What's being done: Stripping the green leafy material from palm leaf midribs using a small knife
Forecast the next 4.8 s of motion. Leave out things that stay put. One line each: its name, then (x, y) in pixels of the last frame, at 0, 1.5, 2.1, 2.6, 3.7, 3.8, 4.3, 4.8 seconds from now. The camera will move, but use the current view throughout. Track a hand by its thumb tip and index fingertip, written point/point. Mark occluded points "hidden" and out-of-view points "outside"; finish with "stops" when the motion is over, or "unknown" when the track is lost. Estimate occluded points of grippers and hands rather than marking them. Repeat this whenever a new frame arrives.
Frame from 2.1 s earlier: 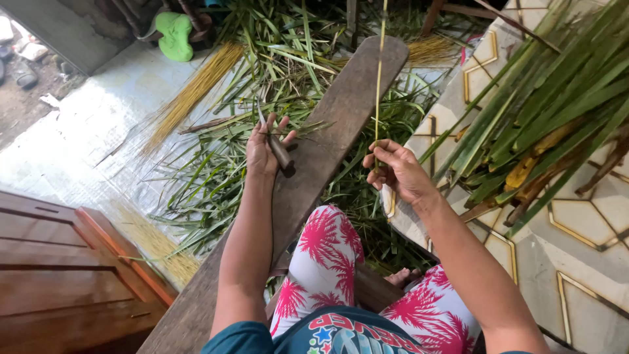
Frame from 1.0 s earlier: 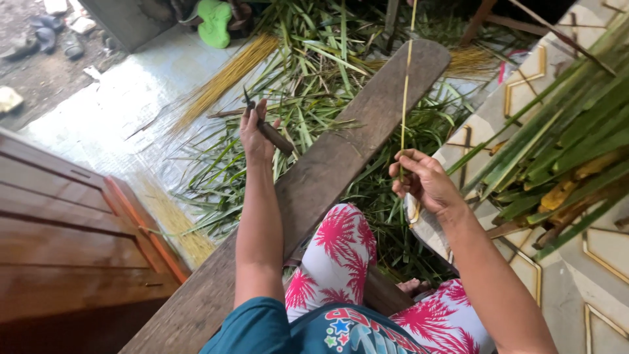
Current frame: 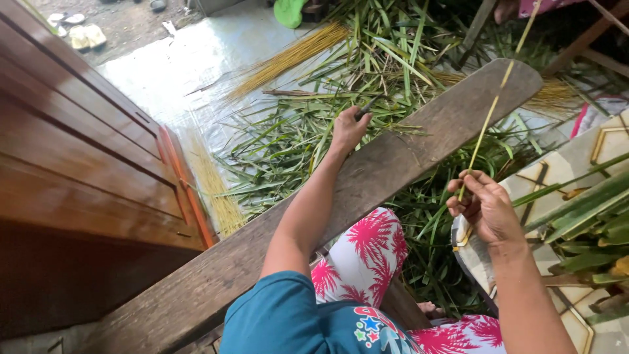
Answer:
small knife with wooden handle: (361, 114) hidden hidden (460, 163) (432, 172) stops
thin yellow palm leaf midrib: (493, 106) (543, 187) (556, 208) (492, 154) (475, 165) stops
left hand: (370, 114)/(361, 123) (453, 159)/(458, 155) (439, 140)/(445, 124) (454, 166)/(465, 162) (451, 161)/(461, 154) stops
right hand: (466, 177)/(462, 177) (492, 173)/(482, 193) (497, 171)/(495, 164) (506, 171)/(503, 162) (480, 175)/(481, 169) (479, 175)/(481, 169) (474, 177)/(477, 172) (475, 178)/(475, 174)

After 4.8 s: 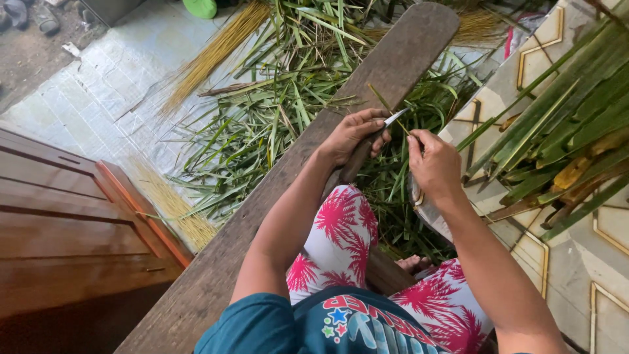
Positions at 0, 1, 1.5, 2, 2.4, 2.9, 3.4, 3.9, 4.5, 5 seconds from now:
small knife with wooden handle: (368, 143) (368, 141) (366, 141) (366, 140) (357, 138) (343, 133) (334, 134) (296, 130) (376, 149) (373, 142)
thin yellow palm leaf midrib: (403, 127) (404, 126) (401, 125) (401, 125) (395, 123) (389, 126) (389, 130) (393, 128) (412, 125) (404, 126)
left hand: (383, 124)/(391, 116) (382, 121)/(380, 97) (380, 121)/(377, 94) (382, 121)/(368, 85) (370, 115)/(364, 87) (354, 107)/(359, 93) (344, 113)/(353, 100) (301, 102)/(304, 91) (393, 131)/(380, 93) (387, 122)/(369, 87)

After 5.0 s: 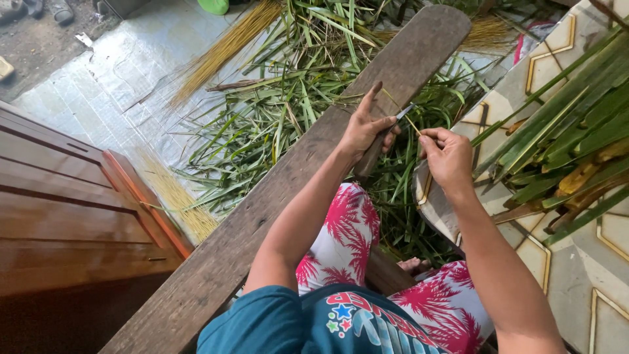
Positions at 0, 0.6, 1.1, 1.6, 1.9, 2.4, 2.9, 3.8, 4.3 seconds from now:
small knife with wooden handle: (380, 140) (378, 139) (366, 133) (325, 116) (336, 132) (373, 140) (373, 141) (358, 135) (343, 134)
thin yellow palm leaf midrib: (413, 125) (413, 125) (407, 124) (400, 127) (406, 125) (413, 125) (413, 124) (405, 123) (404, 121)
left hand: (396, 119)/(379, 84) (395, 121)/(381, 85) (380, 111)/(377, 88) (324, 86)/(325, 81) (349, 99)/(352, 83) (390, 123)/(377, 83) (391, 125)/(382, 82) (375, 109)/(375, 89) (359, 106)/(358, 82)

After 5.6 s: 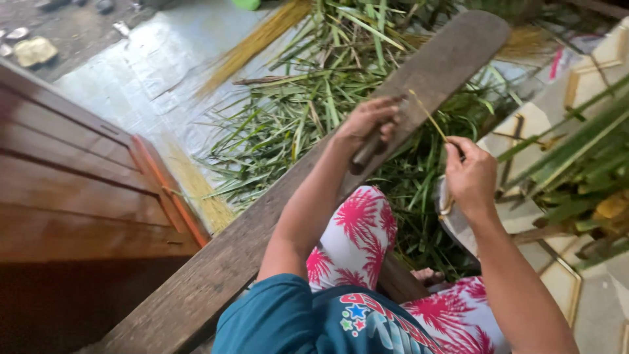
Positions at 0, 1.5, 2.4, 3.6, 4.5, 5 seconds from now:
small knife with wooden handle: (374, 139) (368, 133) (384, 136) (390, 146) (373, 144) (386, 144)
left hand: (397, 110)/(399, 99) (388, 103)/(392, 94) (406, 113)/(413, 105) (419, 126)/(427, 119) (399, 117)/(407, 109) (416, 125)/(425, 118)
right hand: (450, 145)/(447, 139) (447, 141)/(442, 136) (445, 143)/(439, 138) stops

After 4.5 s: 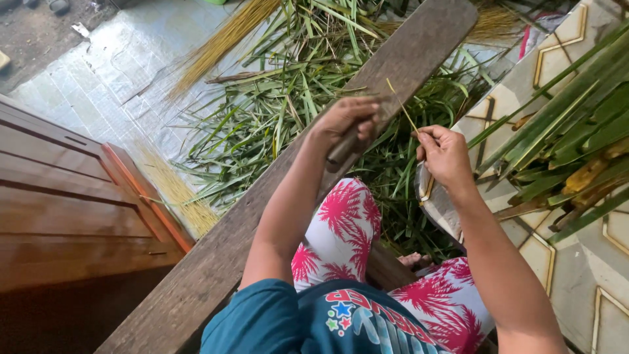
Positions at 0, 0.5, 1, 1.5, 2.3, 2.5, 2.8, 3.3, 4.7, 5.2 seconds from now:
small knife with wooden handle: (351, 139) (364, 137) (337, 120) (367, 138) (347, 126) (332, 121) (366, 140) (359, 134) stops
left hand: (374, 109)/(381, 101) (392, 116)/(400, 108) (348, 86)/(353, 78) (393, 119)/(400, 113) (365, 93)/(370, 87) (342, 85)/(347, 78) (393, 120)/(401, 113) (382, 109)/(389, 101) (383, 111)/(387, 107) (379, 106)/(385, 98)

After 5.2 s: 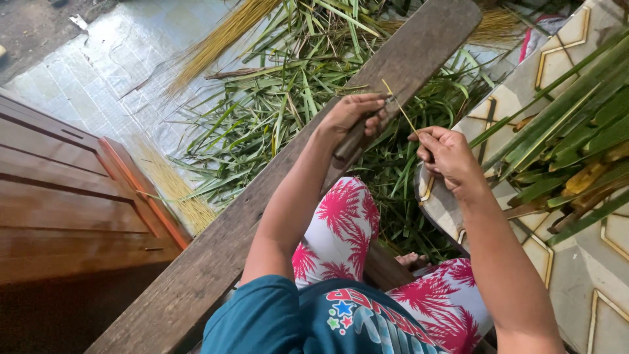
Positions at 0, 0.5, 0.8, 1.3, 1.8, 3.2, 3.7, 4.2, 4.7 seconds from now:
small knife with wooden handle: (358, 131) (354, 118) (359, 122) (349, 124) (372, 107) (172, 144) (156, 210) (164, 204) (291, 133)
thin yellow palm leaf midrib: (408, 120) (394, 125) (431, 107) (426, 108) (401, 126) hidden (176, 204) hidden hidden
left hand: (380, 105)/(387, 98) (365, 97)/(372, 80) (371, 108)/(379, 87) (375, 109)/(382, 97) (392, 120)/(386, 120) (187, 146)/(182, 143) (160, 206)/(154, 207) (157, 197)/(160, 196) (329, 89)/(316, 101)
right hand: (421, 134)/(412, 135) (412, 138)/(403, 139) (437, 128)/(436, 129) (434, 133)/(434, 132) (407, 138)/(410, 134) unknown

